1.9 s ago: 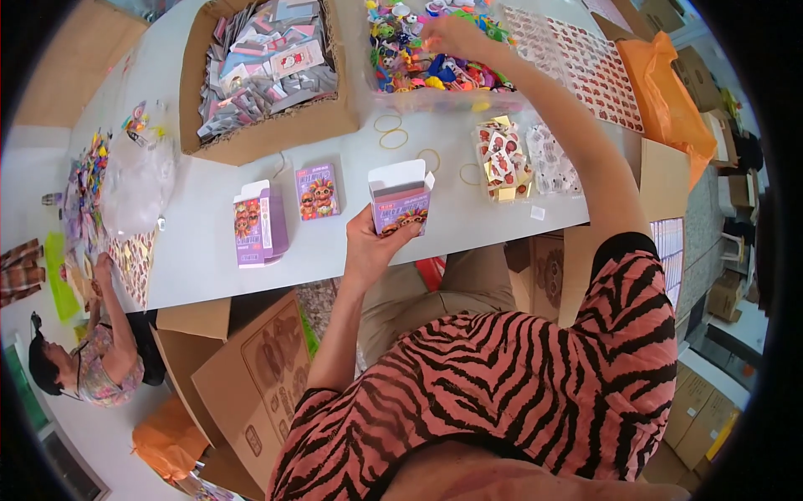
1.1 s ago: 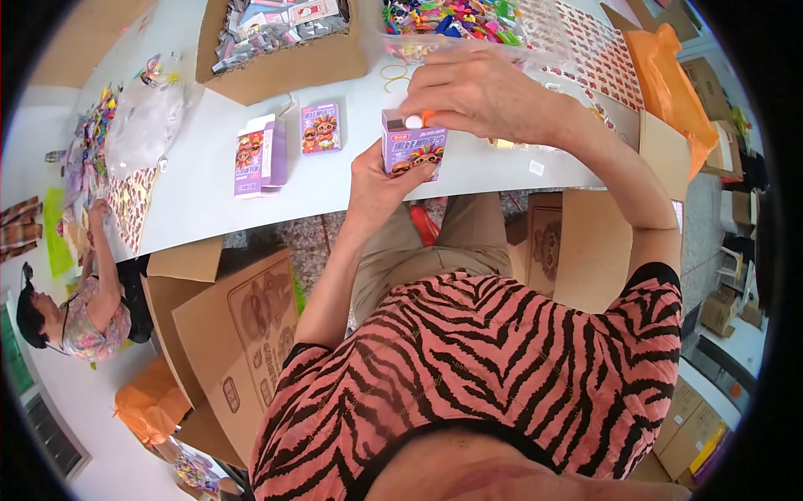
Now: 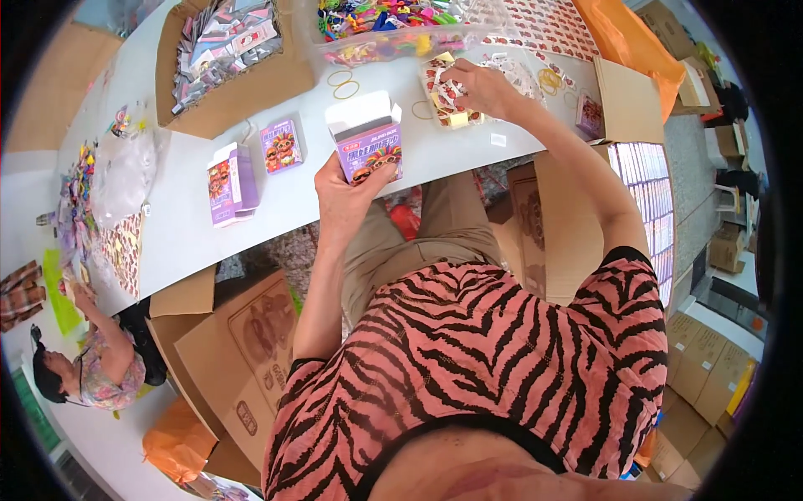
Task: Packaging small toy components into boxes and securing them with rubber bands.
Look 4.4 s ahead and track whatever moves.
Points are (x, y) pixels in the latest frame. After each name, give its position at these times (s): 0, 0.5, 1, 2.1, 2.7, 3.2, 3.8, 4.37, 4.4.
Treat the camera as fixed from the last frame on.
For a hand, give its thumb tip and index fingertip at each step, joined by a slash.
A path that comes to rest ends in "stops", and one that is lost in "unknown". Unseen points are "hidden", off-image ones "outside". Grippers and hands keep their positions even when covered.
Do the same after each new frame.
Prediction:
purple cartoon toy box: (370, 150) (386, 149) (384, 149) (399, 151) (387, 155) (395, 160) (401, 190) (404, 204) (405, 204)
yellow-backed cartoon sticker: (450, 88) (457, 70) (439, 75) hidden hidden hidden hidden hidden hidden
left hand: (390, 166)/(377, 146) (404, 167)/(392, 147) (402, 168)/(390, 146) (413, 169)/(402, 148) (409, 169)/(398, 148) (409, 173)/(384, 138) (393, 195)/(368, 165) (394, 204)/(364, 173) (395, 204)/(364, 172)
right hand: (458, 98)/(445, 81) (469, 69)/(470, 69) (452, 73)/(441, 66) (495, 66)/(495, 66) (435, 117)/(424, 97) (423, 144)/(409, 119) (430, 175)/(418, 159) (424, 190)/(401, 180) (422, 189)/(399, 180)

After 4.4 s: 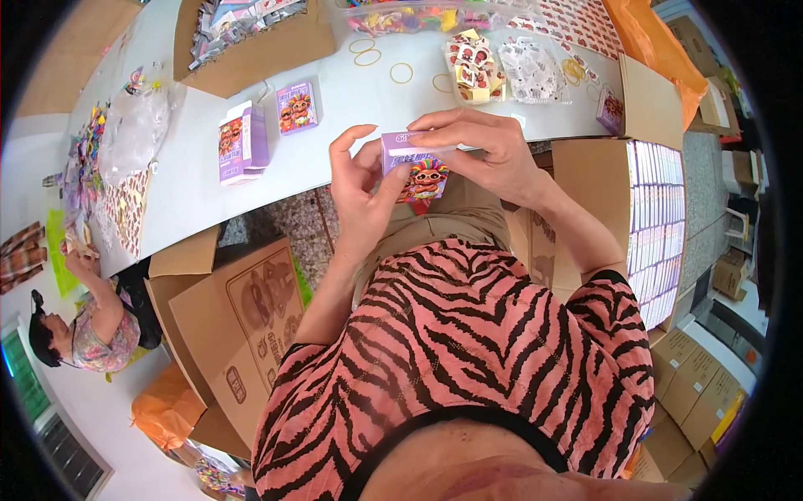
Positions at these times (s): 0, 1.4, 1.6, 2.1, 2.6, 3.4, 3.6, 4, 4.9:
purple cartoon toy box: (418, 168) (405, 163) (405, 163) (406, 155) (406, 160) (410, 162) (403, 159) (411, 156) (278, 102)
left hand: (408, 168)/(378, 133) (426, 181)/(412, 154) (426, 180)/(413, 153) (425, 175)/(411, 149) (426, 180)/(413, 153) (427, 181)/(416, 155) (422, 176)/(409, 152) (430, 174)/(417, 151) (298, 111)/(249, 93)
right hand: (437, 154)/(414, 141) (432, 148)/(410, 136) (432, 153)/(409, 128) (446, 133)/(422, 112) (446, 130)/(433, 122) (459, 139)/(438, 129) (450, 147)/(431, 132) (431, 151)/(421, 129) (339, 96)/(333, 84)

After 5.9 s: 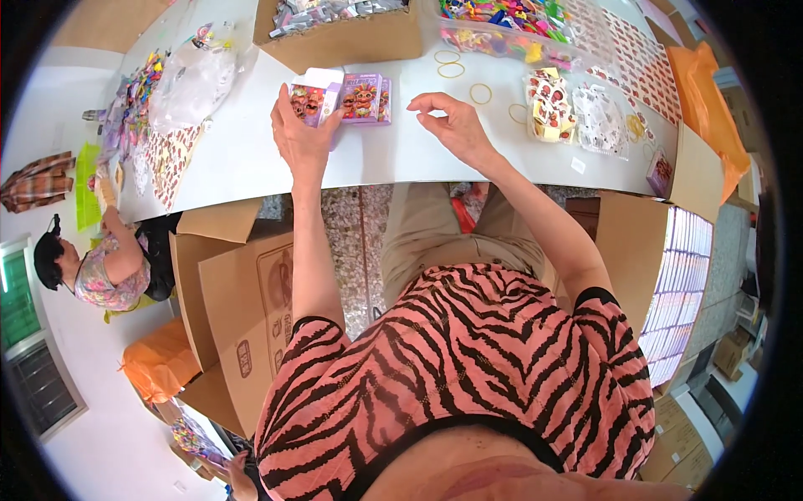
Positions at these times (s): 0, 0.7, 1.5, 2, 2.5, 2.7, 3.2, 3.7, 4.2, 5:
purple cartoon toy box: (312, 103) (327, 103) (442, 155) (444, 153) (463, 149) (465, 153) (458, 146) (459, 143) (461, 143) (443, 141)
left hand: (338, 114)/(280, 90) (361, 111)/(293, 81) (440, 169)/(456, 124) (470, 164)/(450, 123) (468, 164)/(412, 103) (459, 164)/(420, 112) (479, 156)/(430, 106) (476, 146)/(419, 96) (475, 153)/(430, 99) (466, 150)/(412, 97)
right hand: (419, 116)/(410, 110) (409, 117)/(402, 98) (462, 110)/(447, 102) (468, 148)/(457, 114) (481, 140)/(476, 115) (486, 138)/(481, 115) (475, 144)/(478, 132) (480, 140)/(469, 102) (481, 128)/(466, 110) (471, 145)/(452, 125)

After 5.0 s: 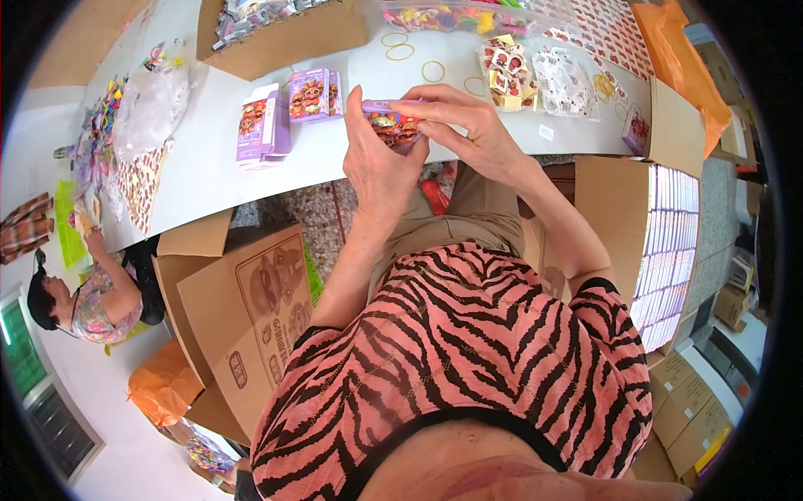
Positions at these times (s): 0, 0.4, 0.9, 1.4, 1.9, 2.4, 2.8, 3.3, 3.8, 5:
purple cartoon toy box: (391, 127) (417, 145) (439, 136) (440, 132) (441, 146) (417, 149) (407, 139) (395, 117) (369, 109) (403, 110)
left hand: (421, 131)/(356, 87) (418, 130)/(394, 101) (429, 178)/(417, 100) (438, 155)/(425, 122) (443, 163)/(437, 139) (433, 167)/(427, 146) (426, 155)/(419, 136) (407, 132)/(399, 116) (382, 122)/(373, 106) (426, 128)/(412, 105)
right hand: (422, 127)/(399, 109) (438, 119)/(420, 103) (447, 100)/(432, 91) (452, 131)/(442, 118) (461, 144)/(451, 127) (510, 79)/(506, 70) (519, 47)/(520, 37) outside outside (428, 79)/(412, 65)

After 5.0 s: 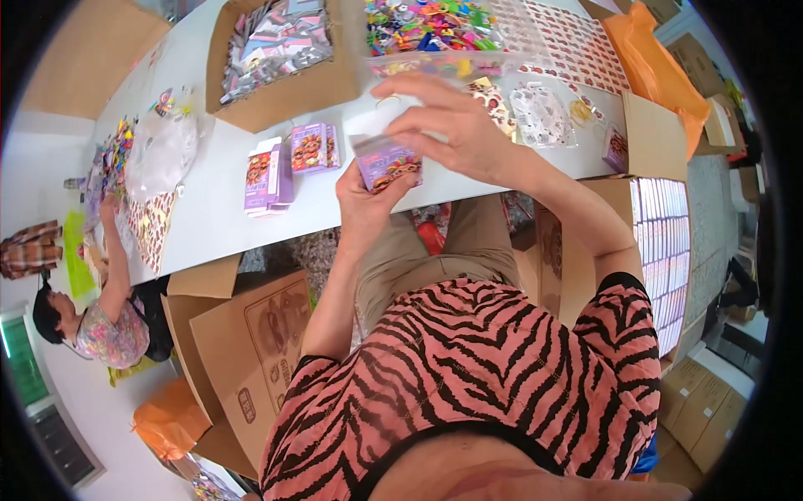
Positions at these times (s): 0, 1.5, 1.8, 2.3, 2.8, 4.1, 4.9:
purple cartoon toy box: (388, 162) (447, 150) (450, 154) (451, 163) (447, 161) (437, 172) (438, 168)
yellow-backed cartoon sticker: hidden (473, 110) (472, 127) (460, 139) (457, 130) (451, 153) (438, 146)
left hand: (409, 176)/(396, 156) (457, 172)/(449, 151) (458, 176)/(450, 154) (460, 185)/(453, 162) (454, 183)/(446, 161) (443, 193)/(436, 171) (443, 185)/(432, 163)
right hand: (404, 133)/(389, 123) (491, 109)/(491, 111) (483, 119)/(487, 120) (471, 128)/(477, 124) (478, 127)/(479, 119) (461, 148)/(448, 143) (452, 168)/(435, 153)

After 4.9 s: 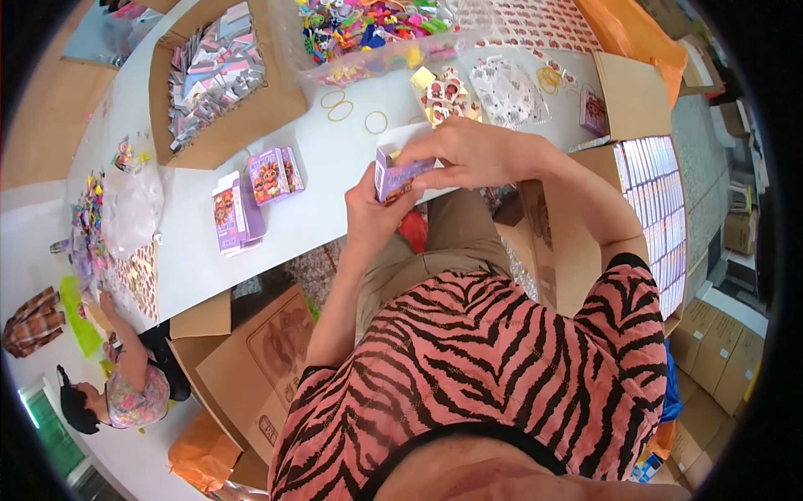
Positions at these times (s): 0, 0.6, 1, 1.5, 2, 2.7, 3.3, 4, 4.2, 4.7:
purple cartoon toy box: (403, 174) (359, 158) (359, 154) (352, 156) (359, 157) (380, 161) (388, 179) (382, 189) (390, 190) (358, 180)
yellow-backed cartoon sticker: (397, 155) (356, 139) (355, 137) (349, 140) (355, 137) hidden hidden hidden hidden hidden
blue plastic toy: hidden (320, 14) (320, 14) (311, 16) (325, 16) (330, 155) (340, 212) hidden hidden hidden
left hand: (413, 188)/(398, 166) (381, 168)/(364, 150) (374, 166)/(361, 148) (371, 167)/(357, 149) (375, 167)/(361, 150) (397, 174)/(381, 150) (408, 193)/(391, 168) (406, 197)/(386, 176) (413, 198)/(388, 175) (391, 193)/(370, 173)
right hand: (415, 177)/(394, 163) (381, 22)/(362, 21) (372, 16)/(367, 13) (380, 22)/(376, 16) (389, 12)/(385, 8) (372, 119)/(368, 114) (398, 163)/(374, 159) (405, 182)/(380, 165) (408, 201)/(390, 187) (455, 89)/(428, 78)

